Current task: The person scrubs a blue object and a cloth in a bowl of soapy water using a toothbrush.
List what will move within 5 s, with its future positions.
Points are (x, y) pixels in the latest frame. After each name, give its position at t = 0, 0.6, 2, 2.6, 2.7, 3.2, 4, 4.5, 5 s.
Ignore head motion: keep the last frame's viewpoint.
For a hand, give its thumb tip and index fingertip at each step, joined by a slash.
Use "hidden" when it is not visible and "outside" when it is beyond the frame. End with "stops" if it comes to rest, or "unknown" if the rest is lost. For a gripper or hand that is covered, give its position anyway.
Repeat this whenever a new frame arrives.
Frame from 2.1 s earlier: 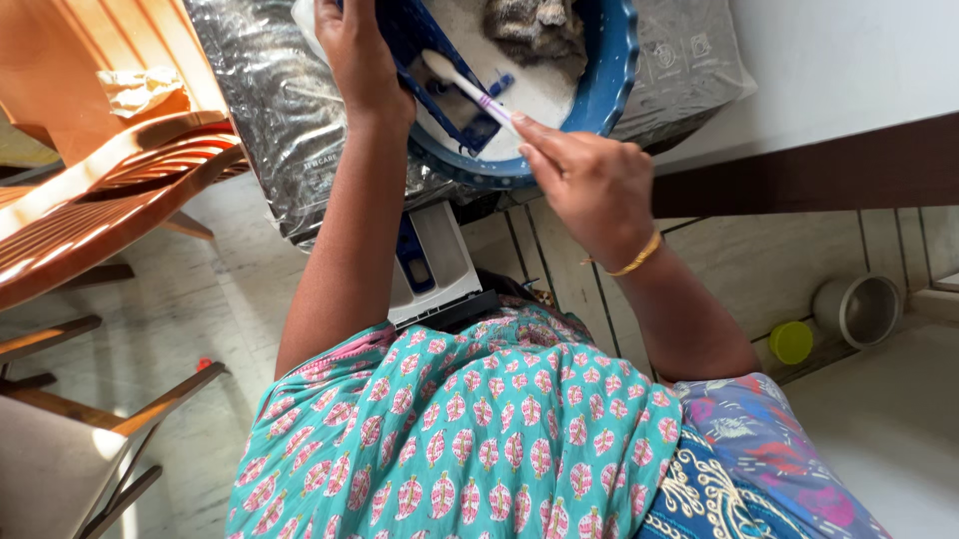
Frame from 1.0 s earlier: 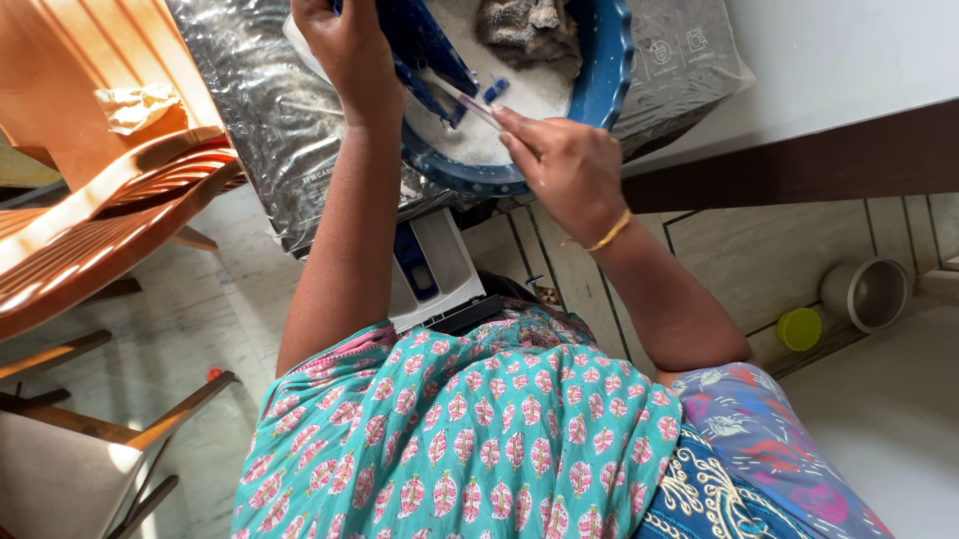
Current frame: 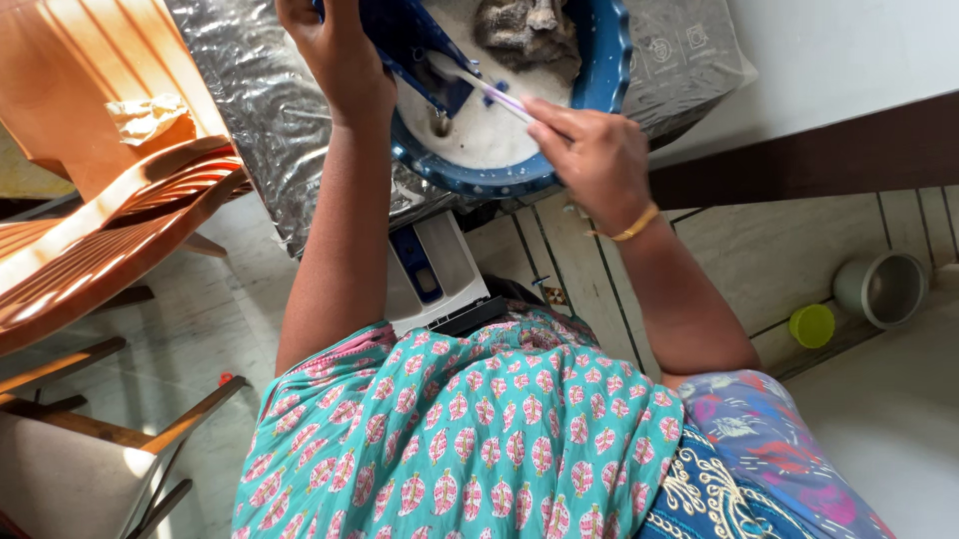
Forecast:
white and purple toothbrush: (505, 100) (507, 124) (513, 55) (458, 94) (473, 94) (465, 87) (471, 113) (465, 86) (495, 41)
long dark blue plastic filter casing: (415, 45) (404, 45) (391, 61) (410, 65) (413, 71) (417, 83) (413, 90) (420, 97) (439, 106)
left hand: outside outside outside/(313, 3) outside outside outside outside outside outside/(416, 5)
right hand: (531, 125)/(528, 97) (534, 143)/(529, 119) (531, 65)/(535, 57) (499, 110)/(494, 83) (505, 121)/(495, 88) (505, 112)/(489, 71) (497, 114)/(487, 85) (499, 131)/(491, 97) (557, 60)/(534, 23)

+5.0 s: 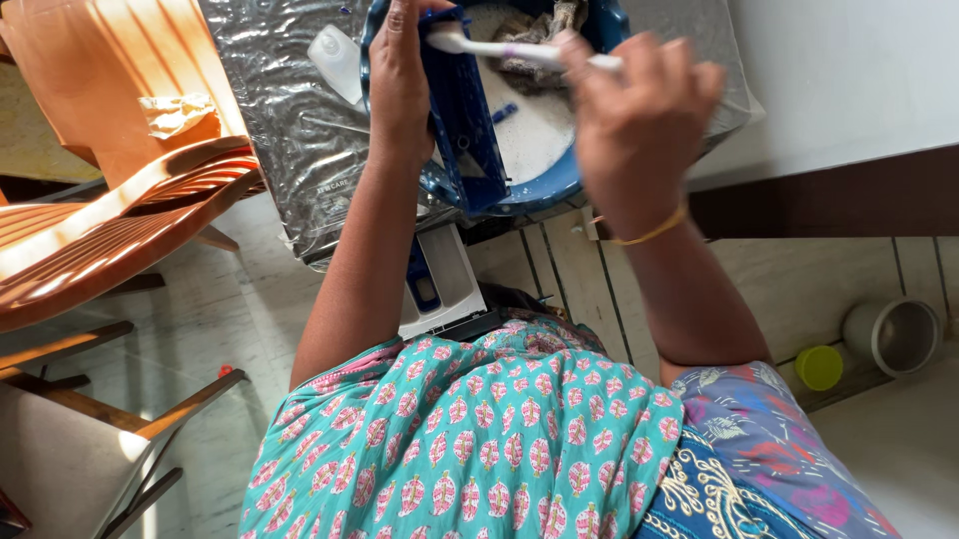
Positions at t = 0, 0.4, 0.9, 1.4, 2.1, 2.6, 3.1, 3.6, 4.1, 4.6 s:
white and purple toothbrush: (521, 52) (538, 23) (478, 124) (452, 132) (491, 142) (535, 98) (509, 53) (545, 33) (525, 60) (579, 34)
long dark blue plastic filter casing: (462, 112) (462, 120) (440, 98) (424, 93) (380, 75) (408, 68) (425, 98) (475, 66) (473, 79) (465, 77)
left hand: (398, 3)/(445, 17) (402, 6)/(458, 27) (354, 14)/(409, 7) (325, 15)/(374, 3) (288, 13)/outside outside (390, 3)/(361, 1) (392, 22)/(422, 24) (382, 40)/(401, 82) (376, 35)/(386, 84)
right hand: (579, 73)/(560, 38) (617, 38)/(585, 4) (506, 160)/(496, 113) (489, 179)/(472, 130) (517, 183)/(506, 149) (550, 113)/(548, 88) (537, 92)/(530, 69) (548, 49)/(545, 28) (553, 58)/(552, 44) (607, 30)/(599, 24)

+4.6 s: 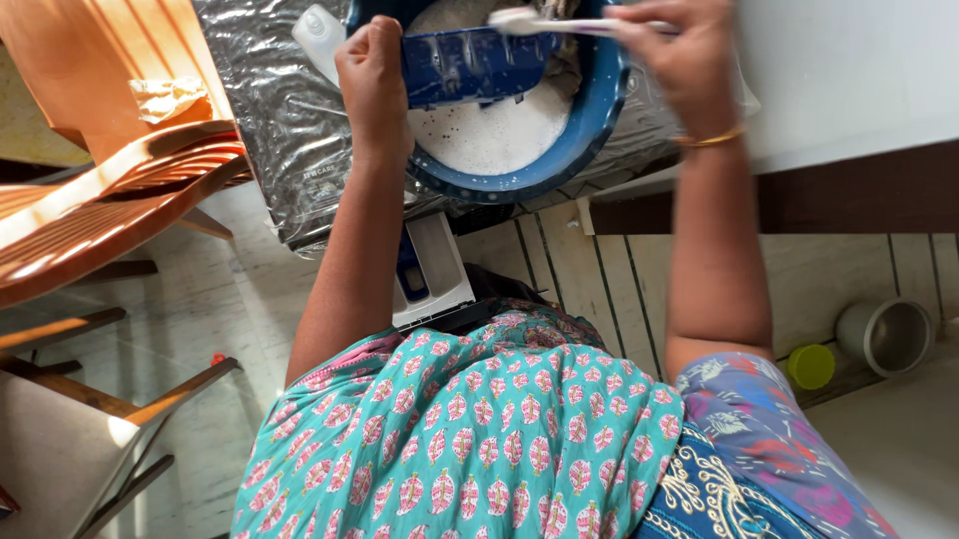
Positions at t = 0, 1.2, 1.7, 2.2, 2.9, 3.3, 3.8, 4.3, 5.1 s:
white and purple toothbrush: (592, 25) (558, 57) (607, 10) (553, 58) (601, 36) (576, 66) (592, 61) (514, 96) (615, 8)
long dark blue plastic filter casing: (472, 66) (471, 32) (460, 19) (467, 21) (464, 26) (467, 27) (492, 31) (451, 21) (491, 26)
left hand: (383, 18)/(391, 70) outside/(413, 20) (399, 6)/(430, 13) (405, 7)/(439, 31) (405, 11)/(436, 31) (413, 12)/(453, 57) (420, 18)/(472, 63) (379, 10)/(434, 42) (403, 21)/(443, 71)
right hand: (621, 23)/(613, 16) (588, 56)/(588, 50) (625, 22)/(620, 19) (587, 56)/(608, 58) (615, 51)/(622, 34) (594, 72)/(590, 65) (618, 52)/(612, 50) (539, 96)/(535, 93) (635, 4)/(624, 21)

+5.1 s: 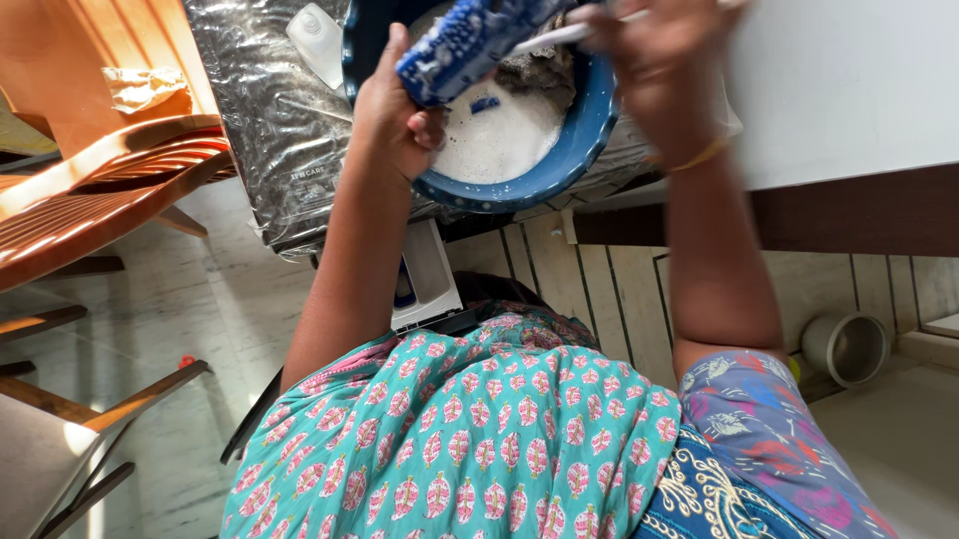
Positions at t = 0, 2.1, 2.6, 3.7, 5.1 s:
white and purple toothbrush: (599, 24) hidden outside (516, 36) (517, 92)
long dark blue plastic filter casing: (479, 36) (466, 37) (469, 40) (449, 40) (438, 64)
left hand: (392, 28)/(431, 78) (393, 40)/(430, 75) (390, 44)/(432, 79) (480, 52)/outside (468, 61)/outside

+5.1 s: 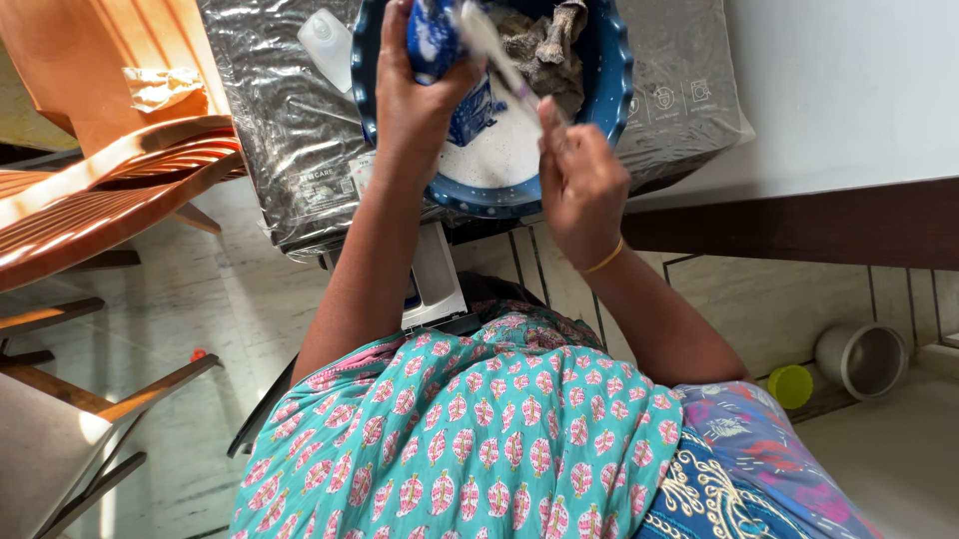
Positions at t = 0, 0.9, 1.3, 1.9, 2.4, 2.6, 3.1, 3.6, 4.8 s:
white and purple toothbrush: (527, 97) (523, 106) (596, 121) (548, 116) (551, 132) (534, 158) (540, 129) (564, 135) (556, 98)
long dark blue plastic filter casing: (450, 67) (423, 69) (418, 57) (444, 62) (408, 62) (406, 67) (437, 99) (452, 41) (452, 41)
small blue plastic cylinder piece: (496, 108) (496, 108) (496, 108) (496, 108) (496, 108) (496, 108) (496, 108) hidden (493, 88)
left hand: (480, 66)/outside outside outside outside outside outside (464, 38)/(424, 7) (497, 115)/(495, 86) (514, 98)/(515, 56)
right hand: (547, 135)/(548, 95) (546, 134)/(537, 99) (607, 139)/(602, 114) (582, 126)/(563, 111) (581, 140)/(560, 128) (567, 156)/(554, 150) (572, 133)/(555, 127) (598, 138)/(582, 134) (571, 118)/(566, 91)

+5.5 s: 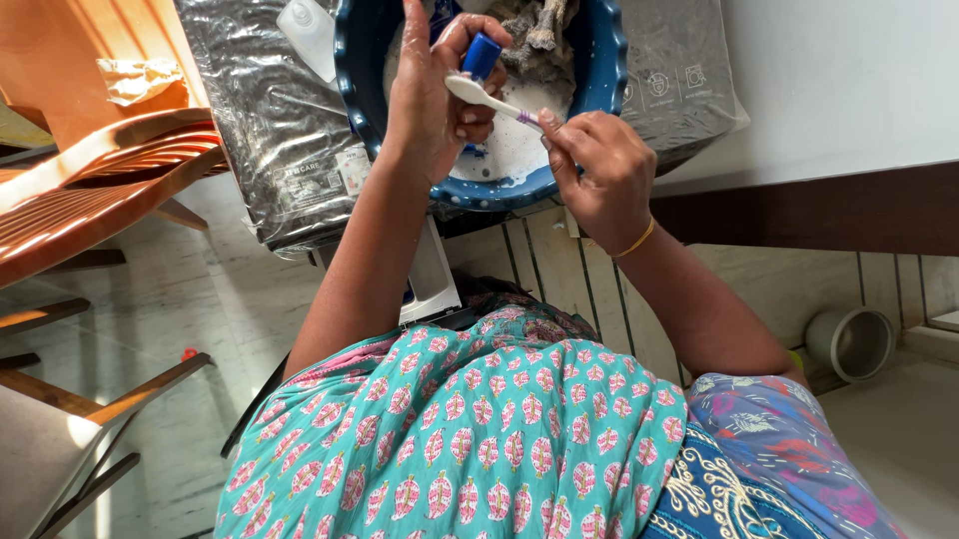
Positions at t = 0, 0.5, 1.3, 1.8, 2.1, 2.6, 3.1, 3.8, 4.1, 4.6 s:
white and purple toothbrush: (530, 120) (543, 103) (530, 106) (540, 87) (536, 104) (549, 89) (553, 94) (518, 141) (521, 118) (529, 122)
small blue plastic cylinder piece: (479, 58) (460, 77) (471, 47) (464, 66) (462, 72) (466, 72) (469, 77) (460, 76) (459, 95) (457, 94)
left hand: (403, 5)/(498, 48) (446, 13)/(485, 56) (437, 21)/(492, 61) (442, 24)/(486, 63) (439, 24)/(476, 67) (445, 24)/(489, 44) (403, 35)/(483, 61) (376, 57)/(465, 73) (389, 62)/(469, 79) (390, 53)/(461, 85)
right hand: (564, 125)/(559, 112) (571, 117)/(565, 95) (551, 123)/(552, 110) (554, 118)/(552, 104) (555, 122)/(548, 103) (558, 126)/(555, 109) (559, 128)/(555, 111) (541, 151)/(536, 130) (540, 142)/(536, 115) (544, 137)/(537, 110)

